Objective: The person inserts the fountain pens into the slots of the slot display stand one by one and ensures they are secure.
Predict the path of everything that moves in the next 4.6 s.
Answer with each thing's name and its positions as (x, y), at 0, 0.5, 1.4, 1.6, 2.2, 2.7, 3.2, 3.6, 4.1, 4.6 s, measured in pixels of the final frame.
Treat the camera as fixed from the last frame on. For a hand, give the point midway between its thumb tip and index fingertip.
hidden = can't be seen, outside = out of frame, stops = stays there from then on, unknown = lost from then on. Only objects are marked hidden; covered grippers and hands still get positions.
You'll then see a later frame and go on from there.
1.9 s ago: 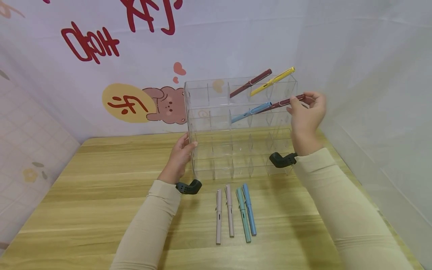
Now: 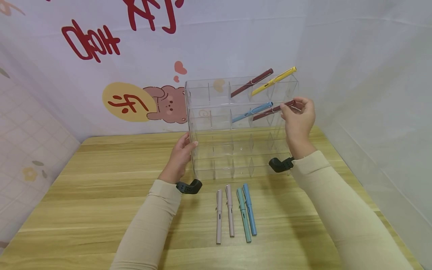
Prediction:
blue fountain pen: (250, 209) (250, 209) (250, 209) (250, 209) (250, 208) (251, 208) (254, 209) (256, 204) (257, 180) (261, 153)
right hand: (289, 100) (286, 125) (250, 180) (248, 184) (245, 190) (245, 190) (245, 191) (248, 184) (257, 158) (270, 134)

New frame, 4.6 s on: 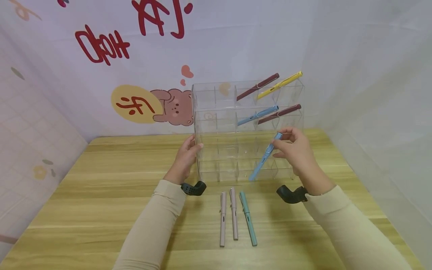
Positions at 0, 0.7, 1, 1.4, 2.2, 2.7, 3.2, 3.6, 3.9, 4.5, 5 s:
blue fountain pen: (266, 156) (269, 130) (266, 132) (260, 134) (257, 139) stops
right hand: (275, 137) (288, 118) (284, 121) (276, 125) (271, 130) (272, 132) (272, 134) (272, 135) (274, 137) (258, 173) (246, 188)

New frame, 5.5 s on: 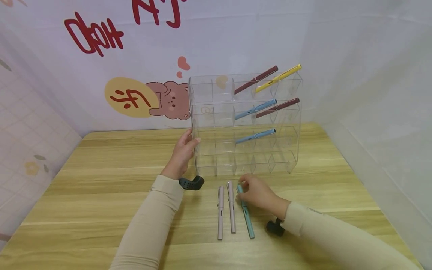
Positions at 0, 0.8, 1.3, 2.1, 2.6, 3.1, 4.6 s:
mint green fountain pen: (246, 211) (246, 212) (249, 209) (266, 178) (285, 151) (299, 133) (284, 131)
right hand: (238, 191) (238, 195) (242, 188) (273, 157) (301, 134) (320, 120) (301, 125)

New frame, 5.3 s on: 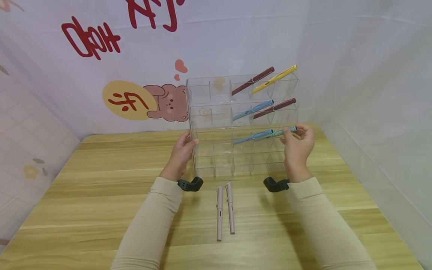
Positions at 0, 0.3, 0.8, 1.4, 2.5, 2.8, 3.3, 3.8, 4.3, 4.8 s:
right hand: (292, 126) (290, 127) (290, 128) (290, 128) (252, 170) (240, 177) (231, 184) (226, 189) stops

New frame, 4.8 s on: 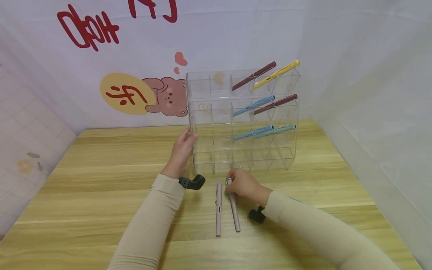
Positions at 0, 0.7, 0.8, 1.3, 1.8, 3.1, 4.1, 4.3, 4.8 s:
pale pink fountain pen: (234, 205) (245, 182) (249, 177) (263, 159) (266, 148) (255, 154) (254, 157) stops
right hand: (227, 187) (248, 160) (253, 157) (273, 143) (282, 138) (265, 148) (266, 154) (266, 154) (272, 158)

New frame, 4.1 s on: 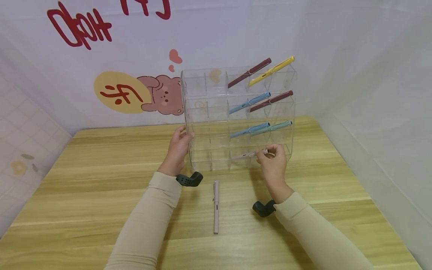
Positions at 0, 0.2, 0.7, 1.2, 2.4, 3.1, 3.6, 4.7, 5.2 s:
pale pink fountain pen: (216, 207) (216, 207) (216, 207) (216, 207) (216, 207) (216, 207) (217, 206) (228, 204) (249, 192)
right hand: (262, 151) (262, 152) (269, 156) (254, 172) (215, 185) (212, 187) (213, 190) (226, 181) (256, 167)

